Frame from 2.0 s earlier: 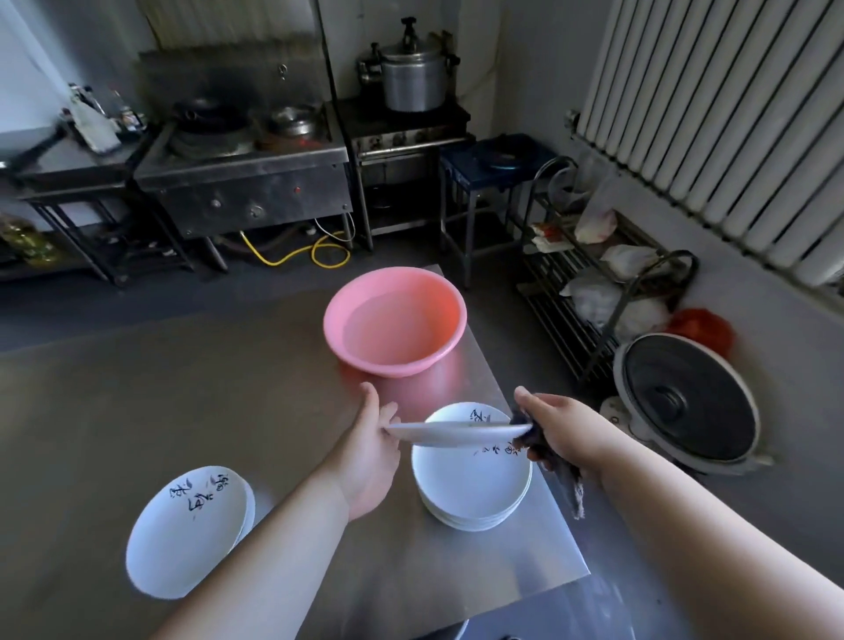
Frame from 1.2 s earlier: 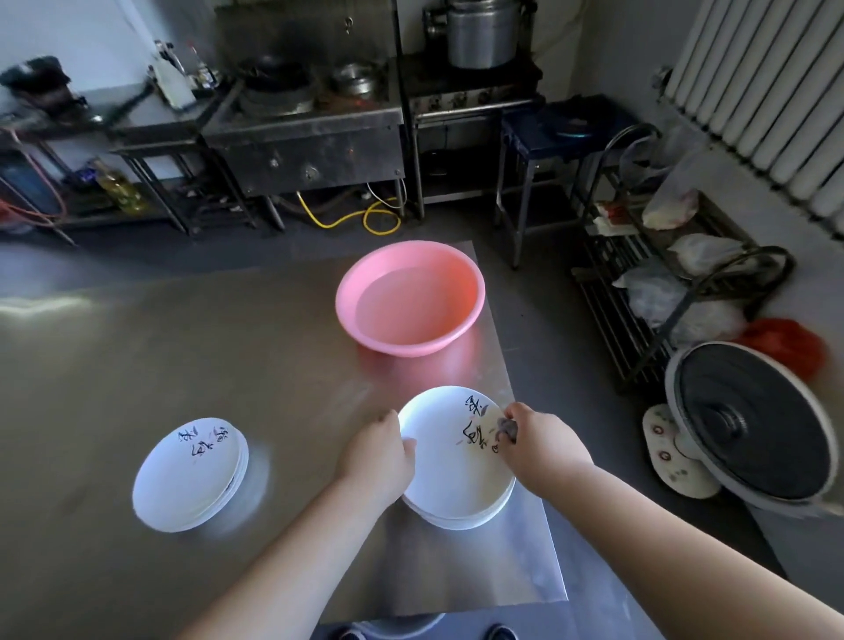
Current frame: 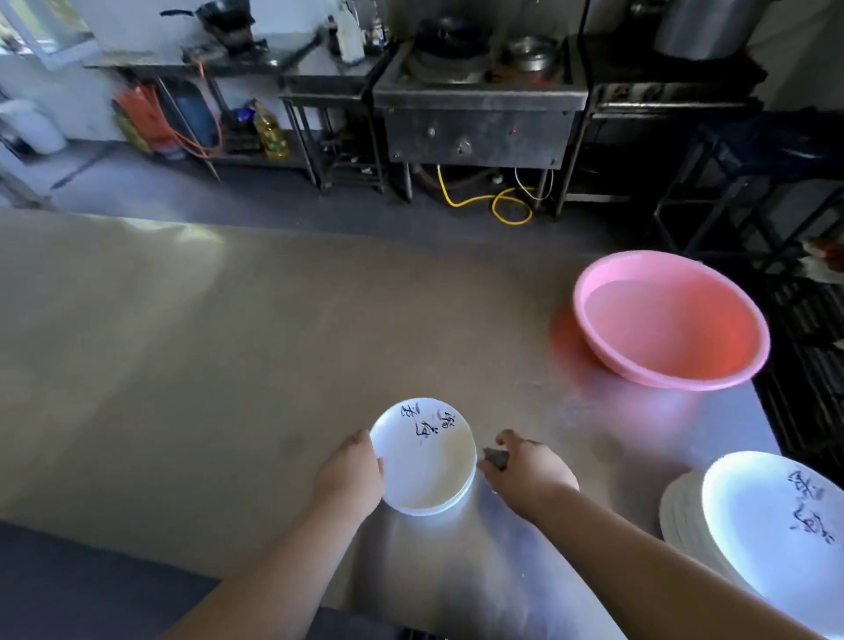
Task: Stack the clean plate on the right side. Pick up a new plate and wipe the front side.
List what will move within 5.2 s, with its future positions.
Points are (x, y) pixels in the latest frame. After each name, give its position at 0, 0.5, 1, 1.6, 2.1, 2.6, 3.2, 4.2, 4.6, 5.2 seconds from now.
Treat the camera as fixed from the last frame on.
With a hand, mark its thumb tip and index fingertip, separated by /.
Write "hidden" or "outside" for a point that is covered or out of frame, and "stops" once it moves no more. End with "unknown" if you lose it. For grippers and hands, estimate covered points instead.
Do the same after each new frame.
white plate with calligraphy: (422, 453) (424, 451) (518, 504) (553, 538) (554, 536) (555, 535) (551, 535) (550, 543) (552, 542) (544, 526)
gray wiping cloth: (496, 458) (475, 452) (580, 513) (615, 548) (536, 523) (537, 543) (560, 525) (578, 518) (590, 559) (582, 516)
left hand: (380, 454)/(368, 446) (373, 453)/(369, 444) (463, 496)/(461, 483) (503, 542)/(500, 525) (510, 564)/(496, 504) (508, 565)/(496, 504) (509, 568)/(494, 508) (505, 568)/(496, 508) (515, 574)/(498, 514) (515, 573)/(493, 518)
right hand: (483, 457)/(495, 442) (476, 458)/(484, 453) (574, 517)/(586, 513) (609, 548)/(623, 545) (546, 563)/(541, 513) outside/(535, 577) (554, 586)/(548, 522) (574, 561)/(576, 500) (578, 611)/(589, 551) (569, 551)/(581, 506)

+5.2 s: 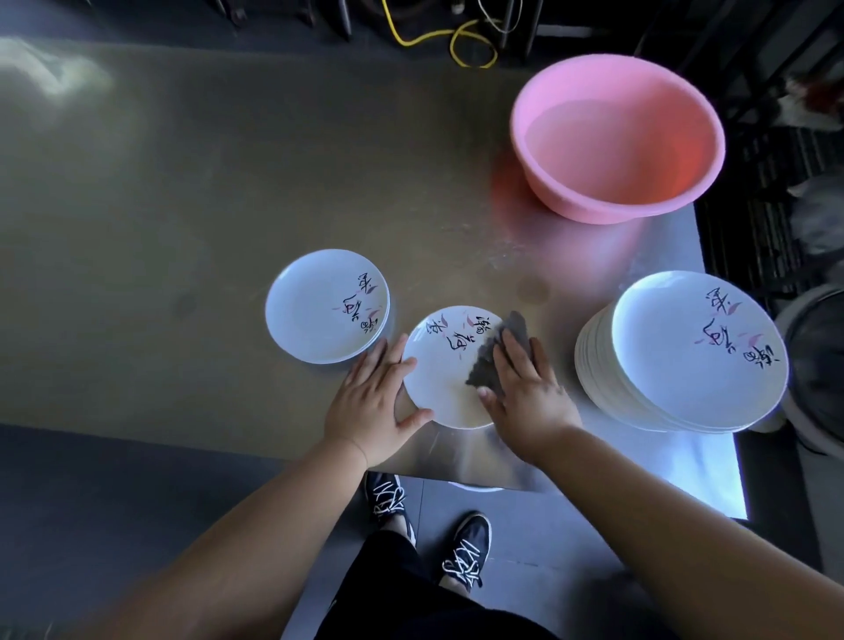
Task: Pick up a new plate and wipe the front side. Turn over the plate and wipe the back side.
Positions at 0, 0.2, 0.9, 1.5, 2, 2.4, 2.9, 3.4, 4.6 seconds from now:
white plate with calligraphy: (460, 367) (465, 375) (466, 363) (471, 367) (462, 354) (461, 351) (467, 362) (470, 344) (586, 102)
gray wiping cloth: (497, 354) (494, 405) (500, 385) (509, 395) (508, 358) (502, 357) (497, 401) (514, 388) (547, 69)
left hand: (428, 409)/(410, 364) (433, 421)/(411, 380) (446, 419)/(439, 416) (439, 416)/(438, 407) (448, 417)/(441, 398) (451, 413)/(447, 398) (442, 389)/(425, 353) (449, 327)/(408, 337) (497, 90)/(518, 37)
right hand: (480, 384)/(499, 346) (461, 441)/(486, 399) (470, 421)/(495, 377) (482, 431)/(501, 384) (492, 389)/(507, 361) (496, 383)/(503, 366) (505, 378)/(538, 374) (534, 338)/(534, 363) (471, 236)/(543, 70)

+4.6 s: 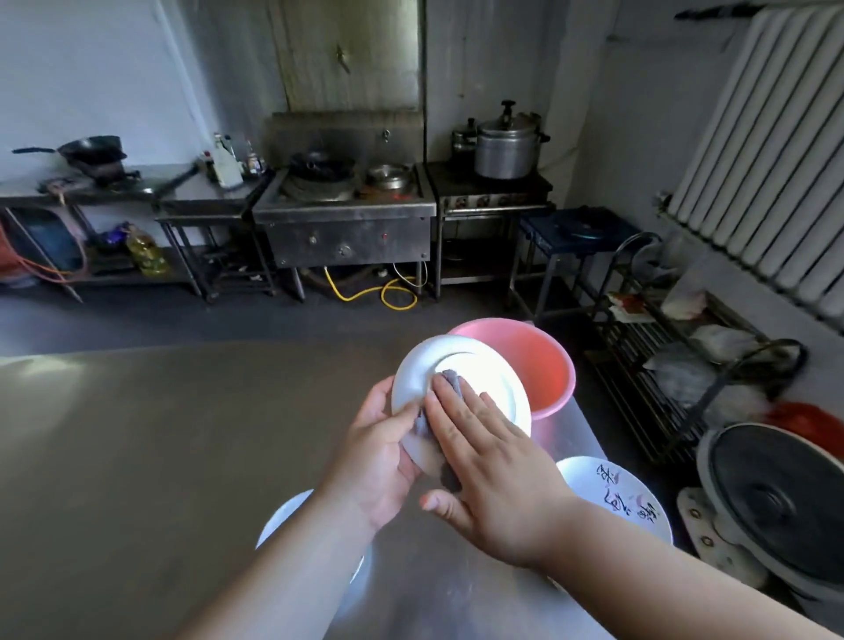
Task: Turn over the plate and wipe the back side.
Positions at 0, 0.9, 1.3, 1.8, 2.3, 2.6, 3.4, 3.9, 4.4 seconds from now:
white plate with calligraphy: (462, 402) (510, 374) (526, 385) (502, 350) (492, 348) (498, 341) (494, 340) (509, 339) (531, 330)
gray wiping cloth: (439, 399) (544, 336) (545, 313) (546, 323) (550, 340) (547, 313) (535, 313) (550, 311) (570, 360)
left hand: (419, 405)/(424, 377) (460, 379)/(461, 343) (471, 383)/(466, 344) (458, 366)/(450, 327) (448, 335)/(449, 308) (457, 337)/(453, 306) (461, 355)/(443, 319) (468, 344)/(460, 304) (504, 350)/(483, 314)
right hand: (421, 485)/(438, 393) (541, 361)/(547, 311) (555, 326)/(535, 286) (550, 343)/(554, 295) (535, 374)/(555, 308) (551, 331)/(562, 288) (541, 327)/(548, 290) (549, 317)/(541, 283) (536, 389)/(557, 342)

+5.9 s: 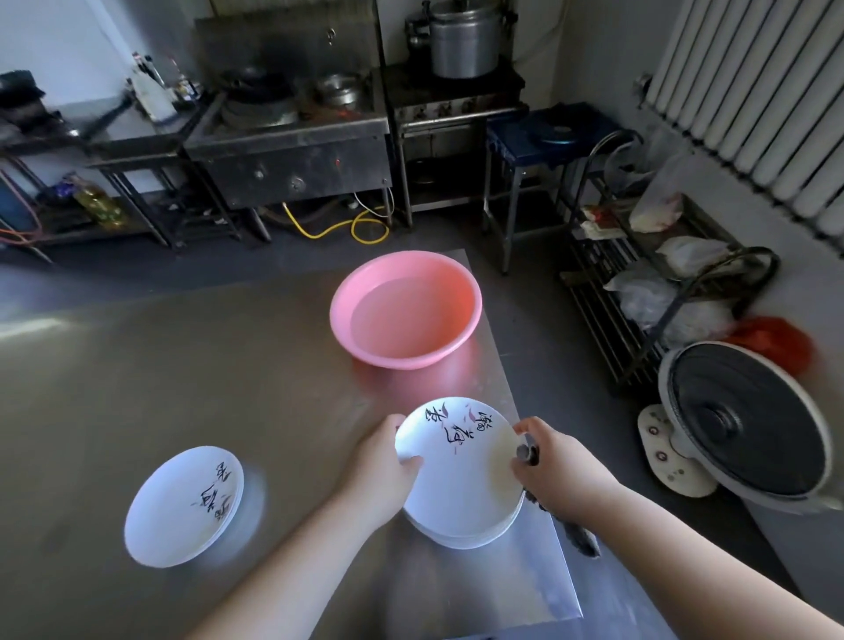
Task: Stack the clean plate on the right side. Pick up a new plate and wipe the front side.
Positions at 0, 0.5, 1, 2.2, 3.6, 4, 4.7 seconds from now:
white plate with calligraphy: (183, 505) (183, 505) (183, 505) (236, 515) (325, 548) stops
gray wiping cloth: (530, 454) (515, 459) (322, 445) (280, 500) (289, 527) (302, 542) (317, 575)
left hand: (413, 453)/(414, 429) (419, 461)/(405, 430) (238, 474)/(235, 464) (175, 535)/(186, 508) (277, 594)/(269, 536) stops
right hand: (520, 456)/(514, 437) (511, 448)/(516, 434) (294, 452)/(335, 448) (264, 509)/(287, 481) (275, 577)/(298, 513) (280, 620)/(315, 539) outside/(320, 585)

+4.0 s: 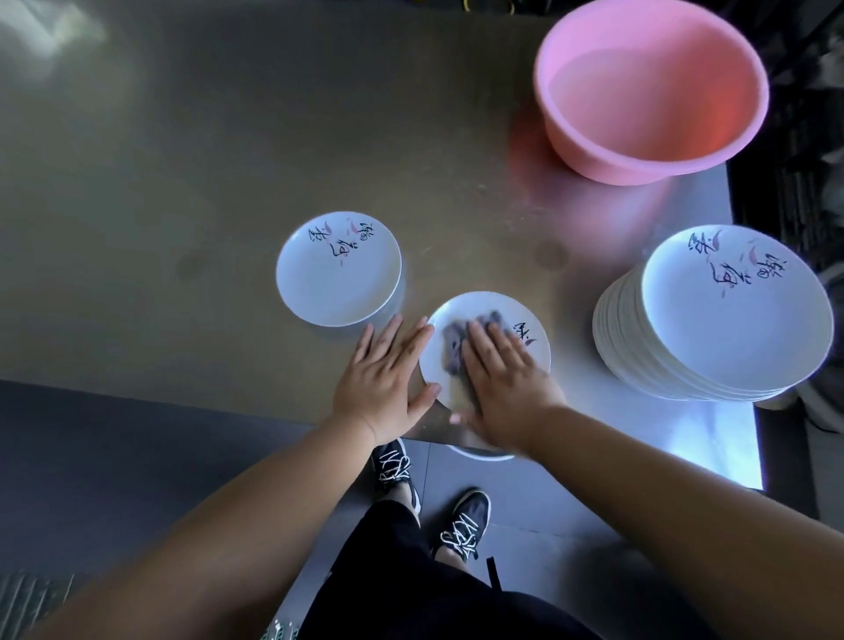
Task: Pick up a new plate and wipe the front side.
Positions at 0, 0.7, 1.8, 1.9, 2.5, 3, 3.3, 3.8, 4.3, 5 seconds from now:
white plate with calligraphy: (485, 355) (482, 353) (472, 351) (471, 356) (469, 341) (473, 338) (470, 332) (476, 337) (469, 322) (468, 329)
gray wiping cloth: (467, 343) (483, 379) (509, 393) (513, 373) (516, 349) (508, 372) (519, 332) (518, 354) (490, 365) (519, 376)
left hand: (432, 383)/(425, 326) (431, 382)/(423, 326) (441, 402)/(417, 359) (442, 413)/(424, 386) (451, 403)/(450, 394) (451, 394)/(447, 366) (447, 395)/(458, 369) (450, 395)/(443, 361) (461, 382)/(457, 366) (430, 330)/(397, 309)
right hand: (448, 409)/(472, 344) (458, 445)/(473, 388) (479, 435)/(505, 375) (486, 411)/(506, 354) (482, 383)/(510, 336) (466, 412)/(496, 366) (488, 364)/(510, 324) (475, 399)/(504, 362) (473, 409)/(486, 372) (507, 331)/(528, 350)

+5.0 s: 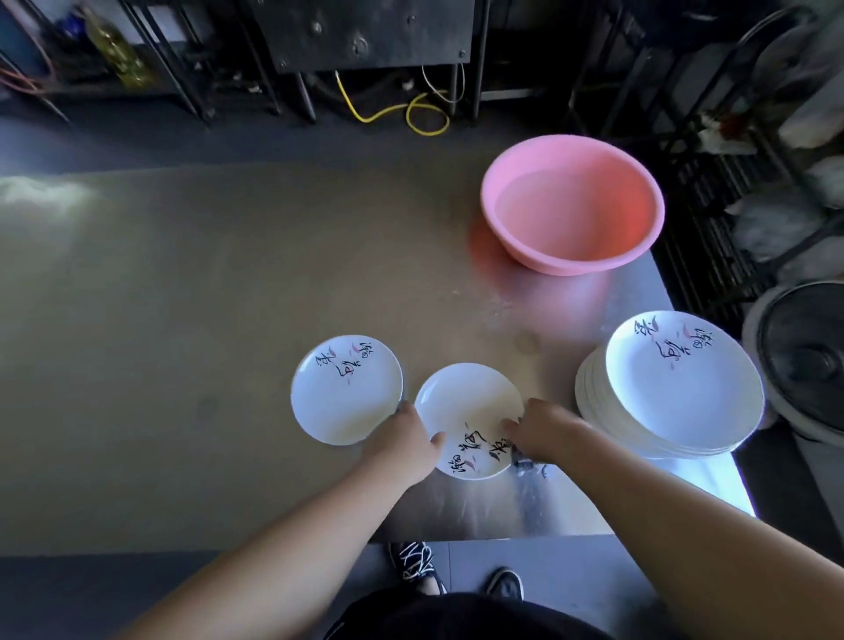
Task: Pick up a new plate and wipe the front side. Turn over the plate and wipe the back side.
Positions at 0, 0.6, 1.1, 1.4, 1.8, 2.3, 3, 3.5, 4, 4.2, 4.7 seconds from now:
white plate with calligraphy: (470, 421) (476, 339) (451, 259) (491, 235) (528, 202) (561, 152) (583, 275) (577, 219) (576, 98) (581, 121) (624, 157)
gray wiping cloth: (524, 459) (543, 366) (581, 211) (470, 162) (559, 118) (592, 169) (558, 109) (607, 35) (731, 11) (702, 24) (730, 26)
left hand: (437, 431)/(404, 415) (403, 321)/(413, 333) (389, 257)/(397, 215) (443, 229)/(448, 179) (470, 202)/(471, 148) (488, 156)/(484, 94) (538, 189)/(551, 141) (511, 144)/(529, 93) (487, 101)/(477, 17) (509, 123)/(484, 42) (518, 123)/(536, 56)
right hand: (505, 420)/(526, 433) (555, 313)/(548, 328) (589, 209)/(592, 174) (442, 238)/(472, 140) (505, 233)/(543, 98) (545, 305)/(575, 160) (622, 138)/(539, 73) (653, 81)/outside (701, 102)/outside (690, 85)/outside (709, 66)/outside

